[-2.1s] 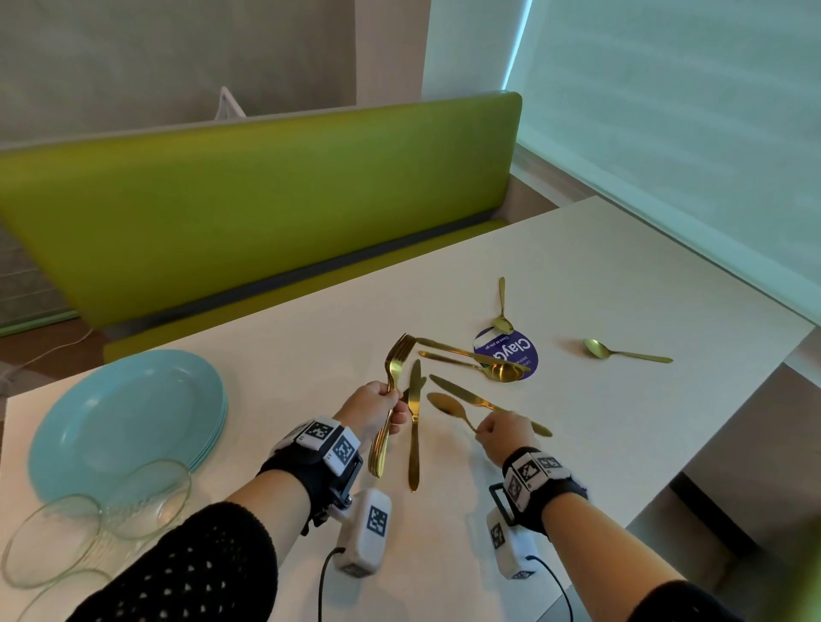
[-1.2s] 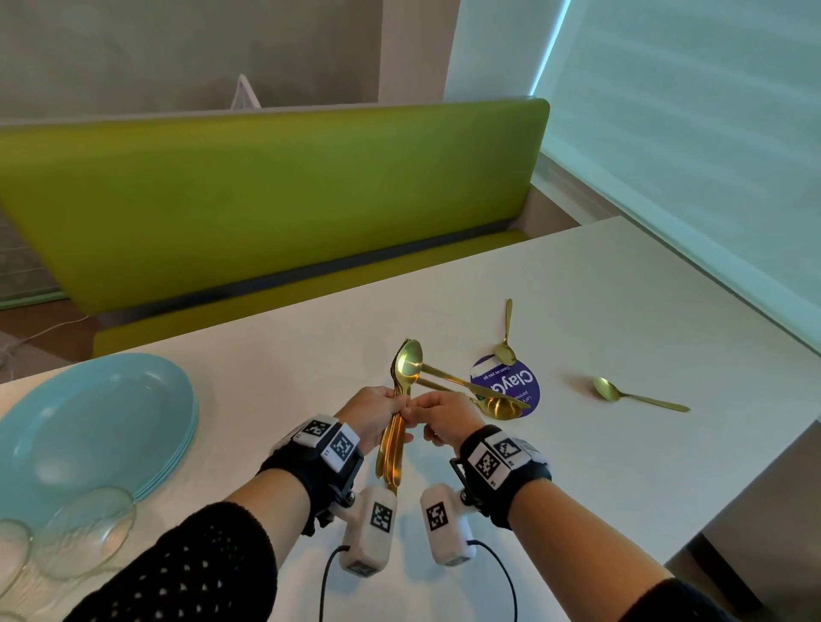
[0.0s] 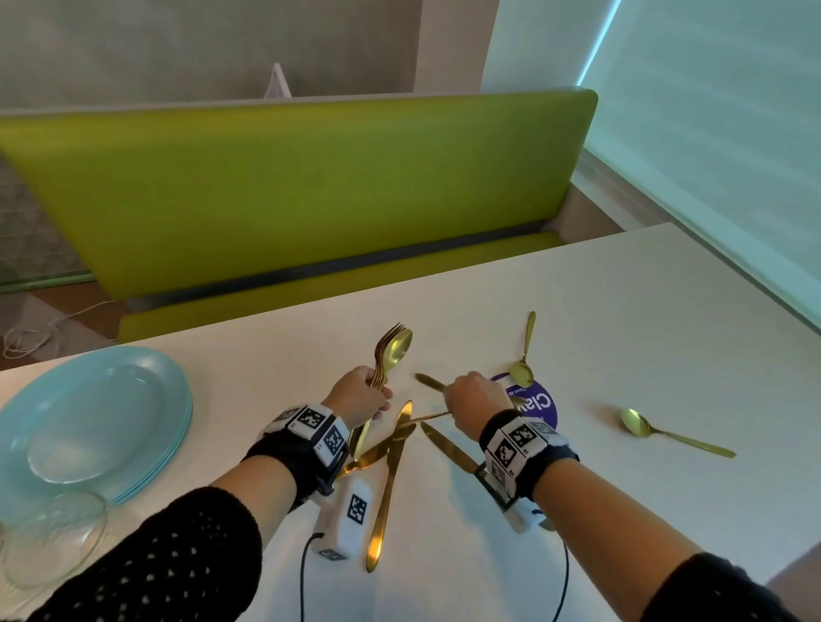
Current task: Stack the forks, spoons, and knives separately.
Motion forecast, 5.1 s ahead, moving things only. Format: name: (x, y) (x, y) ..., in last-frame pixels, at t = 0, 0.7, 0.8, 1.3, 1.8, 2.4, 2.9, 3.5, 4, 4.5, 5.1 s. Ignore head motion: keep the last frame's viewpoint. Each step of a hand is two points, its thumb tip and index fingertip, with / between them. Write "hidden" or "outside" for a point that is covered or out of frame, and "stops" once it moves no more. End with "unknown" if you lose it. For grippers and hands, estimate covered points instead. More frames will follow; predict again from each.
bunch of gold forks: (371, 395) (413, 414) (416, 413) (399, 398) (403, 395) (435, 389) (469, 397) (486, 411) (504, 415) (505, 425) (441, 492)
gold spoon: (454, 412) (419, 418) (421, 417) (406, 389) (408, 388) (441, 381) hidden hidden hidden hidden hidden
gold spoon: (526, 351) (526, 351) (526, 351) (528, 349) (530, 357) (515, 338) (480, 392) (494, 402) (507, 406) (508, 412) hidden
gold spoon: (672, 435) (672, 435) (672, 435) (672, 435) (672, 435) (672, 435) (672, 435) (672, 435) (677, 437) (657, 441) (468, 485)
left hand: (380, 396)/(386, 380) (419, 435)/(430, 412) (424, 432)/(433, 412) (403, 405)/(418, 389) (408, 390)/(421, 387) (438, 384)/(449, 382) (480, 395)/(485, 389) (495, 416)/(504, 407) (513, 419)/(522, 410) (513, 426)/(524, 416) (454, 490)/(468, 472)
right hand: (455, 397)/(451, 394) (413, 409)/(410, 401) (417, 407)/(414, 401) (517, 351)/(516, 342) (532, 356)/(527, 355) (499, 337)/(499, 338) (480, 387)/(485, 393) (518, 386)/(529, 400) (671, 433)/(665, 439) (657, 443)/(653, 447) (464, 477)/(464, 479)

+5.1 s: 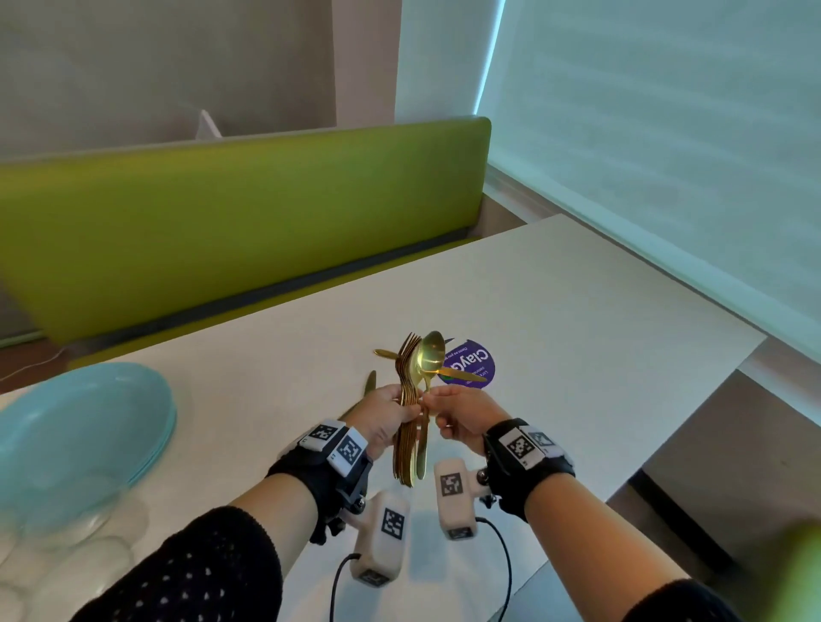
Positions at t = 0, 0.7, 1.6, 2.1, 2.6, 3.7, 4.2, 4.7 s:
bunch of gold forks: (407, 410) outside outside outside outside stops
gold spoon: (426, 400) outside hidden hidden hidden hidden hidden hidden
gold knife: (368, 391) (368, 391) (368, 391) (368, 391) (368, 391) (365, 417) (370, 412) (362, 385)
left hand: (417, 410)/(425, 397) outside outside outside outside (357, 431)/(353, 431) (364, 428)/(357, 428) (362, 390)/(364, 393)
right hand: (423, 401)/(423, 401) outside outside outside outside (459, 404)/(461, 410) (444, 402)/(443, 406) (448, 418)/(450, 413)

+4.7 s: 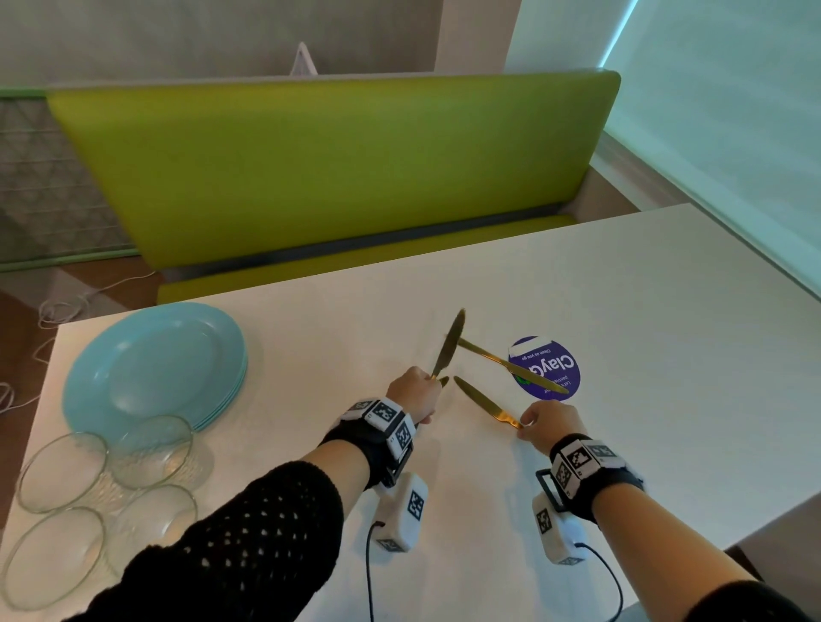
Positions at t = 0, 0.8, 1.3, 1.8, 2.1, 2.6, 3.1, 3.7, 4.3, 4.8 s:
gold knife: (434, 376) (412, 379) (414, 379) (383, 380) (344, 369) (323, 383) (346, 394) (393, 378) (374, 358) (373, 356)
gold knife: (517, 425) (507, 418) (428, 384) (388, 379) (349, 368) (330, 382) (351, 392) (398, 378) (376, 359) (377, 358)
gold knife: (391, 410) (391, 410) (391, 411) (391, 412) (391, 412) (407, 425) (428, 427) (403, 383) (380, 361) (380, 359)
left hand: (433, 382)/(433, 383) (412, 380)/(423, 388) (418, 387)/(433, 389) (382, 388)/(393, 390) (345, 381)/(360, 376) (325, 392)/(340, 390) (351, 396)/(364, 400) (405, 382)/(416, 390) (376, 360)/(386, 365) (378, 360)/(387, 364)
right hand: (519, 428)/(522, 422) (504, 429)/(514, 433) (426, 384)/(428, 399) (395, 390)/(392, 392) (393, 406)/(402, 420) (382, 430)/(399, 437) (413, 439)/(424, 453) (402, 403)/(398, 405) (487, 354)/(485, 353) (495, 351)/(496, 352)

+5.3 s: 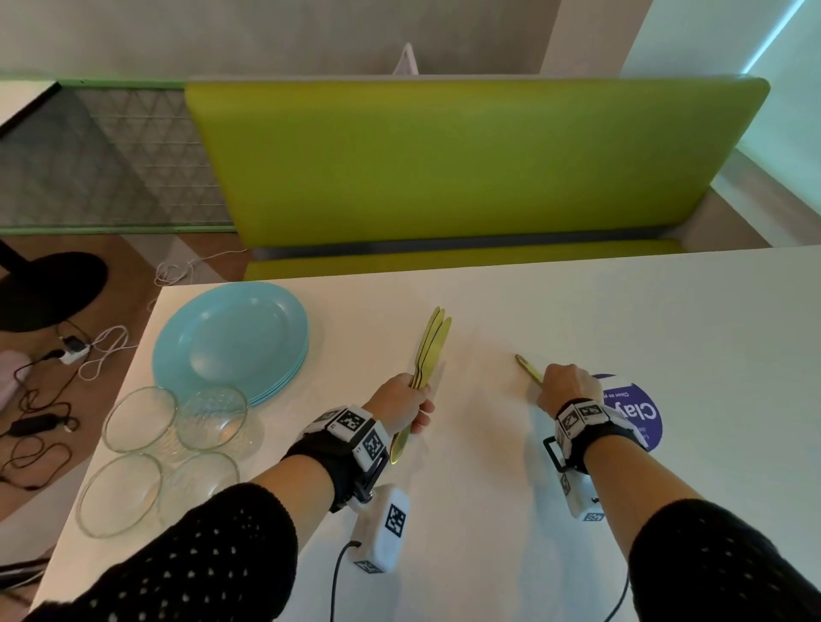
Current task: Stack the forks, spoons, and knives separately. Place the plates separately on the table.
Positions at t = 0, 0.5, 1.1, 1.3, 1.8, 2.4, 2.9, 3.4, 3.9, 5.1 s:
gold knife: (414, 383) (382, 401) (230, 599) hidden hidden hidden hidden hidden hidden hidden
gold knife: (418, 385) (385, 403) (233, 603) hidden hidden hidden hidden hidden hidden hidden
gold knife: (422, 386) (388, 405) (236, 606) hidden hidden hidden hidden hidden hidden hidden
gold knife: (559, 396) (533, 427) outside outside hidden hidden hidden hidden hidden hidden
light blue plate: (231, 342) (231, 342) (231, 342) (231, 342) (231, 342) (231, 342) (231, 342) (231, 342) (231, 342) (235, 318)
left hand: (425, 385)/(430, 393) (383, 415)/(396, 410) outside outside outside outside outside outside (133, 438)/(159, 411) (163, 338)/(173, 304)
right hand: (554, 390)/(554, 389) (515, 408)/(509, 400) outside outside outside outside outside outside (259, 457)/(280, 451) (283, 330)/(309, 302)

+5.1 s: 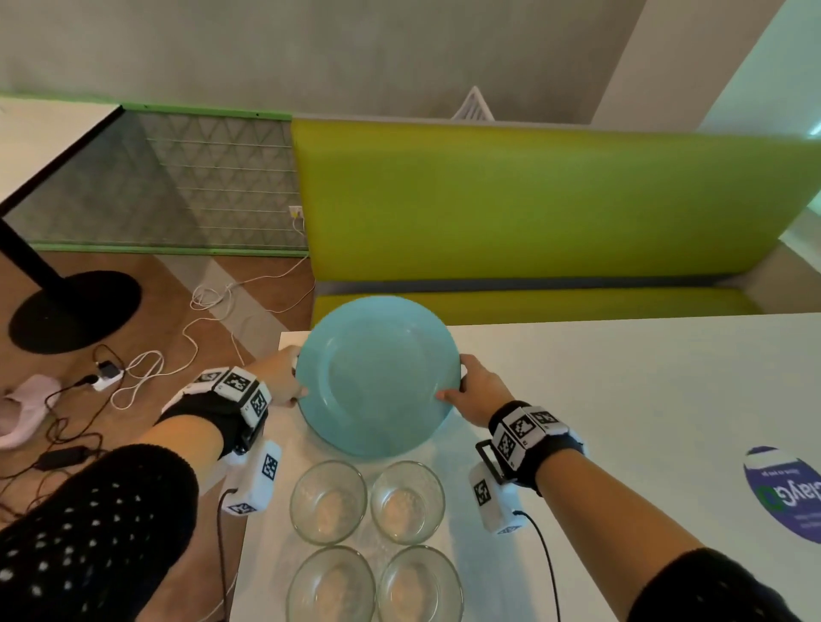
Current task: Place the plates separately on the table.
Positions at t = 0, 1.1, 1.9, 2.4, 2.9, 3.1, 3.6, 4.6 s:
light blue plate: (378, 375) (741, 615) outside outside outside outside outside outside
light blue plate: hidden outside (542, 485) (544, 509) (538, 507) (547, 513) (638, 570) outside
light blue plate: hidden outside (539, 495) (538, 518) (532, 516) (542, 522) (631, 580) outside
light blue plate: hidden outside (535, 503) (534, 525) (528, 523) (537, 529) (625, 587) hidden
left hand: (304, 396)/(304, 355) (572, 522)/(576, 523) (451, 445)/(425, 432) (449, 458)/(432, 443) (447, 451)/(430, 439) (456, 452)/(444, 444) (542, 492)/(524, 471) (758, 443)/(727, 435)
right hand: (439, 392)/(454, 360) outside outside outside outside outside outside outside

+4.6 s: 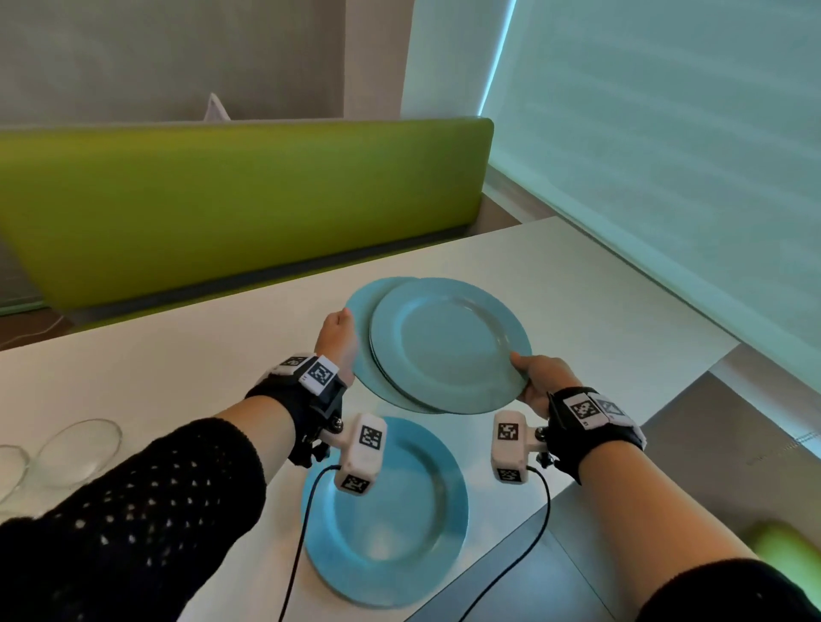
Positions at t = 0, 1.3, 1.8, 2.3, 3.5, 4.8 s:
light blue plate: (450, 344) (490, 351) (550, 390) (549, 406) (546, 400) (549, 397)
light blue plate: (416, 344) (433, 342) (396, 318) (418, 320) (427, 324) (403, 328)
left hand: (343, 307)/(348, 313) (363, 315)/(365, 324) (325, 300)/(326, 312) (345, 300)/(348, 312) (354, 301)/(356, 311) (322, 300)/(326, 314)
right hand: (508, 361)/(509, 364) (558, 358)/(549, 364) (571, 420)/(580, 430) (591, 431)/(591, 441) (580, 452)/(581, 456) (506, 356)/(506, 368)

